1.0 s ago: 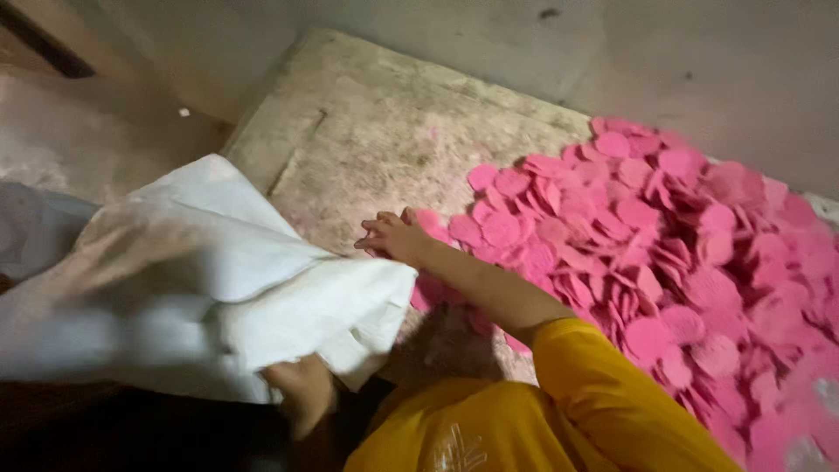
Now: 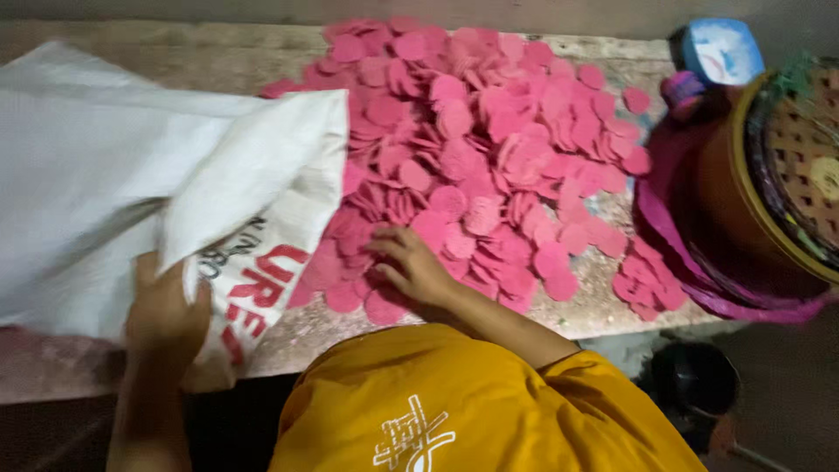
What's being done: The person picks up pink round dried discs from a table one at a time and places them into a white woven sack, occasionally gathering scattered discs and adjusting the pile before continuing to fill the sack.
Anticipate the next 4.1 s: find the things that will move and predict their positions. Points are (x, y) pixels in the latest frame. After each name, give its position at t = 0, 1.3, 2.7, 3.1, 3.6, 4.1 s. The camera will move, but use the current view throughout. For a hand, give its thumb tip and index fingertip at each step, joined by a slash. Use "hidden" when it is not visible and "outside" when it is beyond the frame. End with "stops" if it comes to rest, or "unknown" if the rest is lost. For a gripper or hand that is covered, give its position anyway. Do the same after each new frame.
white woven sack: (177, 210) (78, 197) (85, 198) stops
handful of pink discs: hidden hidden (412, 157) (390, 184) (368, 212) (214, 196)
left hand: (202, 275)/(180, 250) (70, 161)/(63, 98) (344, 224)/(343, 204) (376, 215)/(377, 189) (366, 214)/(393, 207) (187, 202)/(210, 182)
right hand: (380, 267)/(369, 245) (294, 221)/(274, 190) (432, 171)/(430, 151) (430, 197)/(430, 172) (406, 213)/(395, 190) (426, 229)/(430, 190)

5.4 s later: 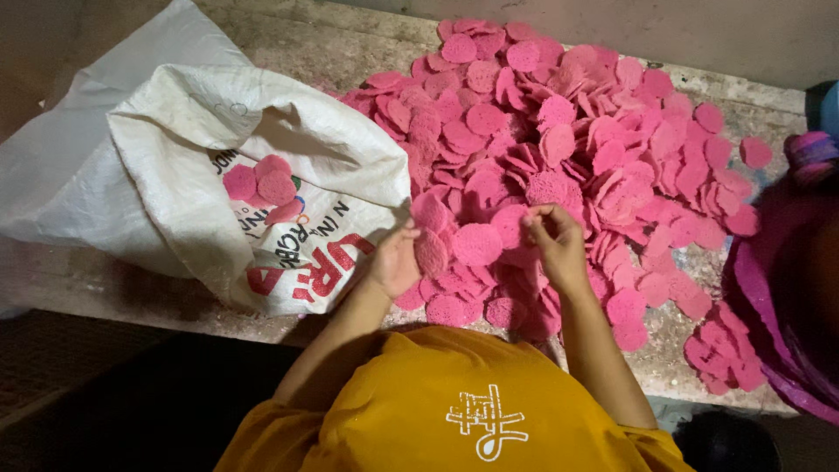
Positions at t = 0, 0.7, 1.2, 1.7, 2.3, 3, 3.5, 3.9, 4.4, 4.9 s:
handful of pink discs: (452, 240) (444, 235) (271, 176) (278, 188) (278, 188) hidden hidden hidden hidden hidden
handful of pink discs: hidden hidden hidden (490, 229) (360, 209) (282, 200) (282, 200) (282, 200) (282, 200) hidden
handful of pink discs: hidden hidden hidden hidden hidden hidden (482, 211) (431, 217) (423, 229) (306, 185)
left hand: (420, 225)/(437, 212) (415, 211)/(439, 207) (287, 184)/(235, 164) (435, 224)/(438, 207) (380, 221)/(342, 183) (444, 186)/(450, 172) (462, 206)/(447, 182) (417, 204)/(435, 196) (402, 216)/(431, 202) (305, 188)/(281, 163)
right hand: (527, 219)/(525, 217) (481, 236)/(479, 222) (449, 288)/(429, 253) (501, 228)/(494, 217) (451, 215)/(458, 188) (487, 201)/(490, 176) (502, 201)/(494, 203) (491, 237)/(488, 218) (493, 222)/(491, 219) (457, 241)/(438, 228)

